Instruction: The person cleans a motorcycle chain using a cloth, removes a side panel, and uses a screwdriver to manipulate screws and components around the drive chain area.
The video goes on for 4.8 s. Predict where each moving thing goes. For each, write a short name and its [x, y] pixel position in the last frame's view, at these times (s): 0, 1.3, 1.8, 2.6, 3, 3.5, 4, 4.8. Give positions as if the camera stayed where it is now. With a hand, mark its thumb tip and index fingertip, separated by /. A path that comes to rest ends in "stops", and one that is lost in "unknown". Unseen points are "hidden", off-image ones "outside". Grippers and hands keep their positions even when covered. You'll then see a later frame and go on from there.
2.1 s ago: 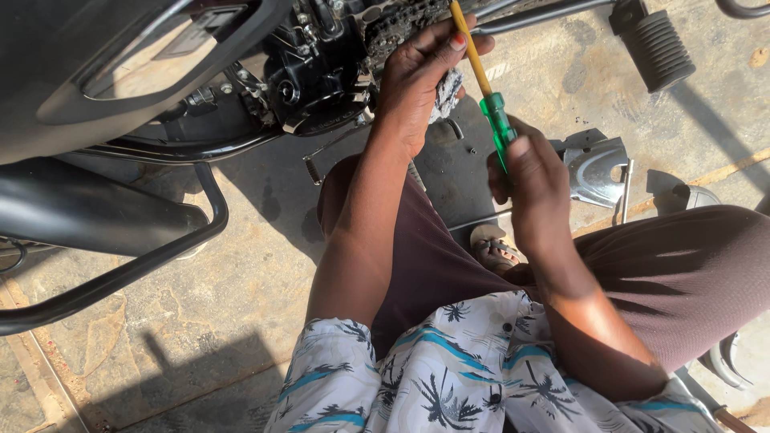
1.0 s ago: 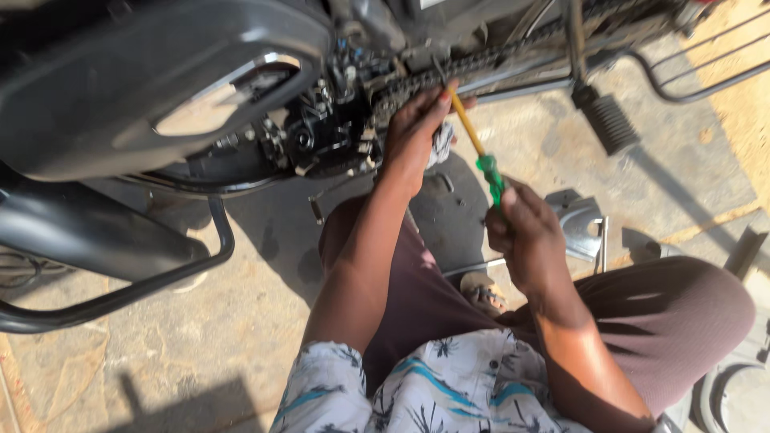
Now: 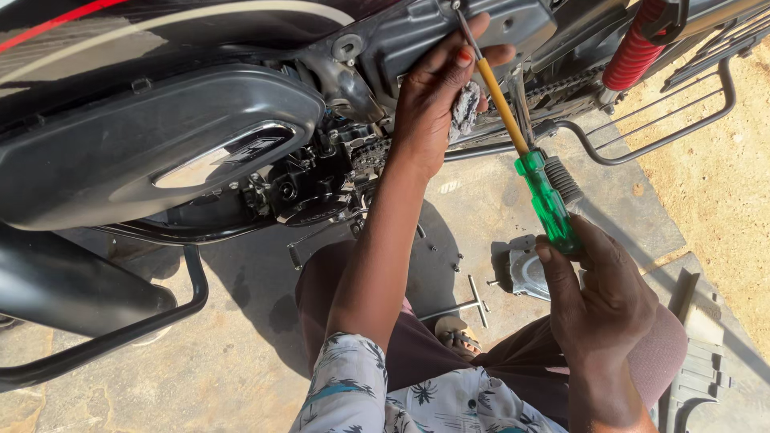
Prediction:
green-handled screwdriver with yellow shaft: [522, 149] [530, 130] [520, 132] [523, 124] [515, 127] [518, 119] [510, 130] [520, 128]
crumpled grey-white cloth: [466, 109] [491, 154] [496, 155] [476, 159] [482, 152] [482, 148] [490, 153] [492, 146]
left hand: [463, 58]/[481, 32] [495, 116]/[521, 100] [512, 104]/[524, 100] [489, 112]/[519, 90] [501, 102]/[516, 87] [502, 103]/[518, 79] [510, 108]/[521, 79] [509, 103]/[520, 68]
right hand: [545, 243]/[579, 219] [564, 216]/[580, 211] [547, 238]/[580, 208] [548, 220]/[566, 192] [521, 235]/[572, 202] [559, 198]/[544, 189] [522, 223]/[558, 179] [549, 206]/[565, 181]

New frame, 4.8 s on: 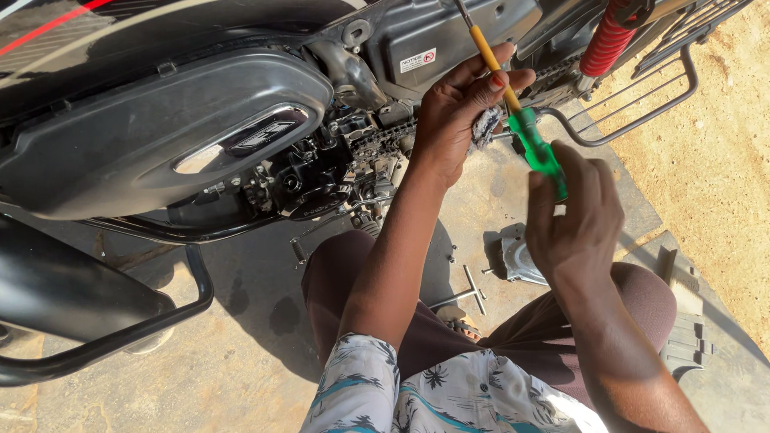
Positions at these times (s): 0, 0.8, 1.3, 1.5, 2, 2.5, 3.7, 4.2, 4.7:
green-handled screwdriver with yellow shaft: [513, 105] [505, 100] [522, 98] [510, 109] [506, 103] [508, 100] [430, 150] [418, 141] [412, 142]
crumpled grey-white cloth: [486, 125] [482, 124] [485, 132] [481, 137] [484, 136] [484, 137] [394, 116] [386, 122] [386, 124]
left hand: [501, 82]/[509, 50] [494, 79]/[498, 43] [500, 85]/[508, 53] [498, 90]/[504, 57] [493, 86]/[506, 60] [494, 90]/[503, 64] [376, 72]/[378, 51] [360, 80]/[366, 67] [359, 79]/[370, 66]
right hand: [546, 173]/[558, 153] [555, 151]/[538, 136] [557, 141]/[544, 121] [535, 174]/[547, 136] [515, 171]/[545, 120] [539, 131]/[544, 96] [448, 207]/[457, 158] [441, 194]/[444, 149] [431, 197]/[436, 150]

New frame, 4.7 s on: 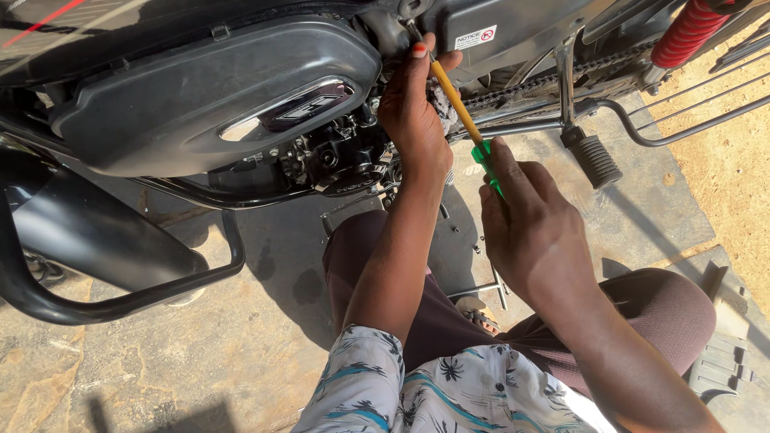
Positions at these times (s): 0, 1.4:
green-handled screwdriver with yellow shaft: [470, 127] [485, 162]
crumpled grey-white cloth: [442, 105] [456, 133]
left hand: [419, 53]/[432, 38] [452, 101]/[457, 83]
right hand: [486, 190]/[498, 139] [500, 210]/[509, 182]

